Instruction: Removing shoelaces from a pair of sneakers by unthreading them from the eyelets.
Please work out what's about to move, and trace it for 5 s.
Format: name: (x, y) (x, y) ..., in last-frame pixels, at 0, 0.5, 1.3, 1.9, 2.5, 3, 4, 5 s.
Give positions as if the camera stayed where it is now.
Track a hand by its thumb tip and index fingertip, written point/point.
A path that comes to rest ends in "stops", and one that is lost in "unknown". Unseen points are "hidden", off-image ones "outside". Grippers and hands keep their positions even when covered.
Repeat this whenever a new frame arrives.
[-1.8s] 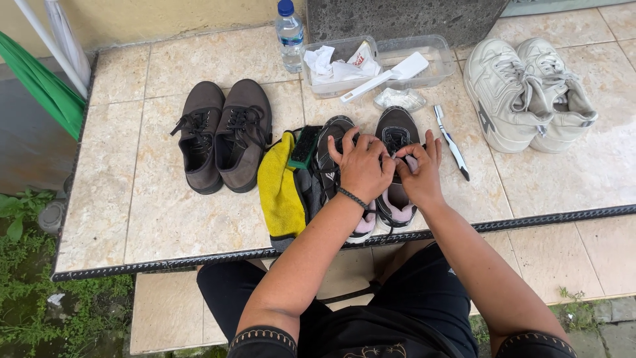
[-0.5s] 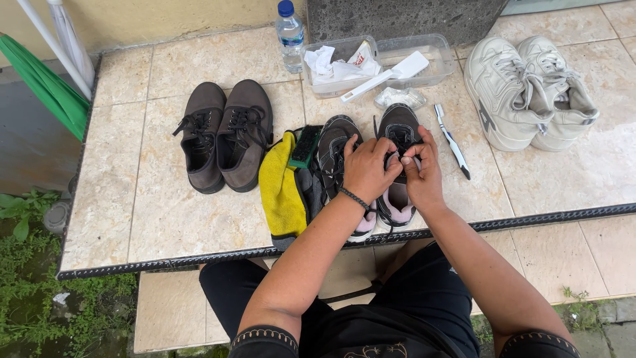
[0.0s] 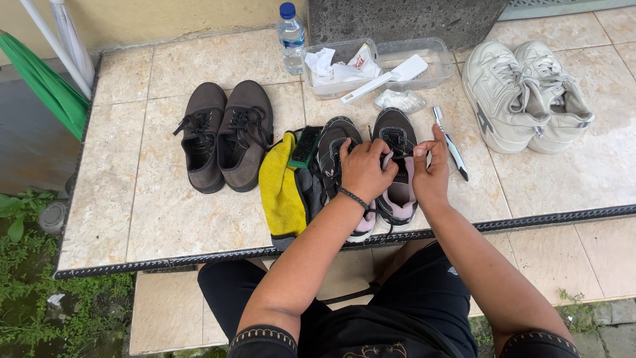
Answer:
black shoelace: (397, 146) (399, 146) (399, 147) (400, 147) (398, 147) (397, 147) (398, 147) (410, 151)
right hand: (419, 149)/(417, 150) (412, 154)/(414, 155) (403, 164)/(397, 156) (404, 163)/(397, 157) (395, 162)/(396, 156) (394, 162)/(395, 157) (393, 161)/(396, 154) (417, 165)/(427, 153)

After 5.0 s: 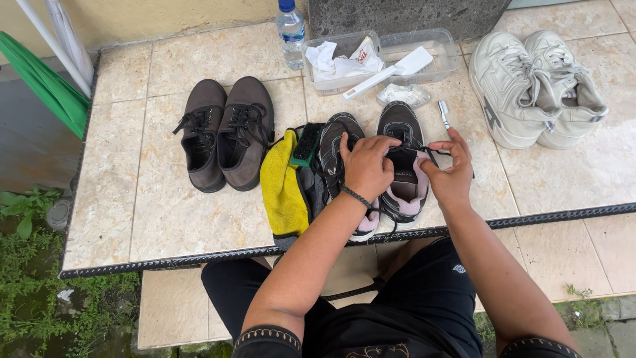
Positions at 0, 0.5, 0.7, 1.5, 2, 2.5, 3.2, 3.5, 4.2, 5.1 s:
black shoelace: (413, 148) (417, 147) (433, 150) (457, 167) (457, 167) (416, 146) (413, 150) (406, 144) (412, 146) (417, 147)
left hand: (386, 160)/(399, 144) (399, 150)/(401, 147) (401, 156)/(396, 150) (397, 155)/(397, 150) (401, 147)/(397, 150) (406, 157)/(399, 146) (406, 153)/(403, 152) (392, 139)/(390, 138) (407, 146)/(401, 147) (408, 151)/(403, 150)
right hand: (421, 162)/(431, 150) (421, 146)/(414, 151) (458, 126)/(474, 110) (406, 170)/(411, 150) (411, 156)/(417, 155) stops

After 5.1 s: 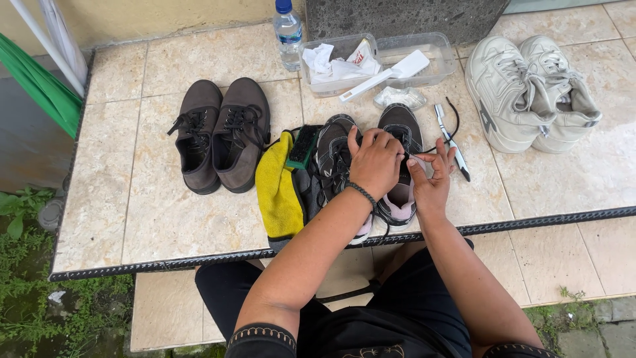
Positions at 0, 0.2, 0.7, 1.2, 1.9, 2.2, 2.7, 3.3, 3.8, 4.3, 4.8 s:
left hand: (403, 154)/(399, 153) (400, 145)/(396, 147) (403, 150)/(406, 142) (407, 152)/(396, 154) (392, 139)/(391, 135) (399, 144)/(401, 144) (402, 153)/(397, 154) (403, 154)/(399, 153) (399, 167)/(395, 162) (402, 162)/(397, 158) (402, 160)/(397, 159)

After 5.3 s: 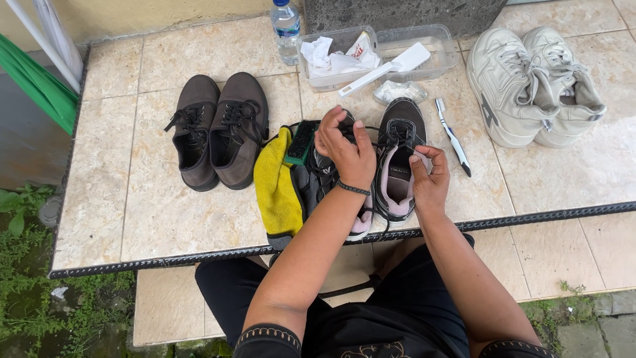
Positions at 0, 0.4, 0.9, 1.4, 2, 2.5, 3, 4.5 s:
black shoelace: (388, 139) (398, 140) (381, 138) (401, 137) (405, 140) (399, 136) stops
left hand: (353, 124)/(348, 117) (392, 152)/(384, 150) (319, 123)/(316, 120) (396, 162)/(385, 143) (392, 150)/(395, 138) stops
right hand: (413, 156)/(418, 149) (418, 156)/(421, 148) (406, 155)/(414, 148) (407, 148)/(409, 144) (420, 142)/(419, 142) (403, 149)/(401, 147) (403, 146)/(406, 128) (397, 151)/(400, 144)

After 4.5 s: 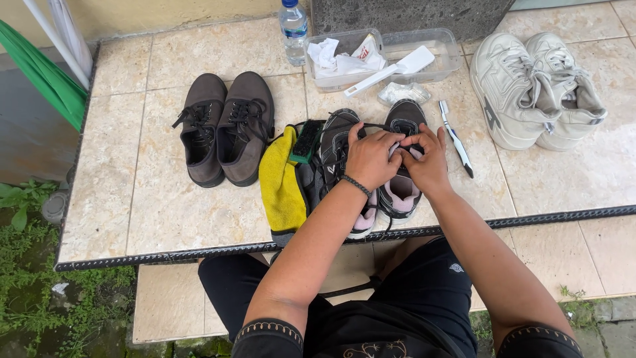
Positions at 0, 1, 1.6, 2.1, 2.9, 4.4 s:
right hand: (400, 151)/(403, 144) (404, 147)/(404, 144) (402, 148)/(403, 144) (409, 151)/(406, 147) (412, 144)/(413, 144) (414, 154)/(417, 147)

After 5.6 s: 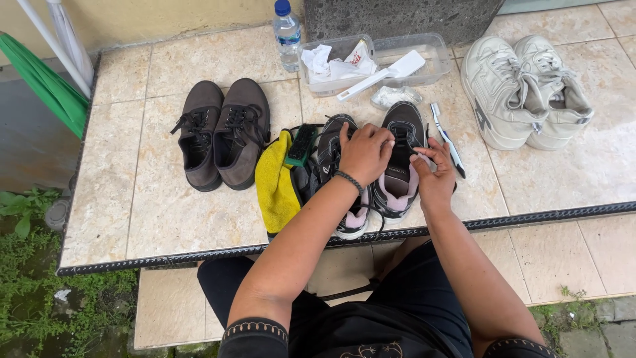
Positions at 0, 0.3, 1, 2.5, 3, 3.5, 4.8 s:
left hand: (391, 142)/(389, 143) (391, 149)/(373, 150) (397, 151)/(395, 148) (383, 133)/(381, 134) (400, 144)/(399, 146) (397, 145)/(398, 143) (397, 145)/(400, 141)

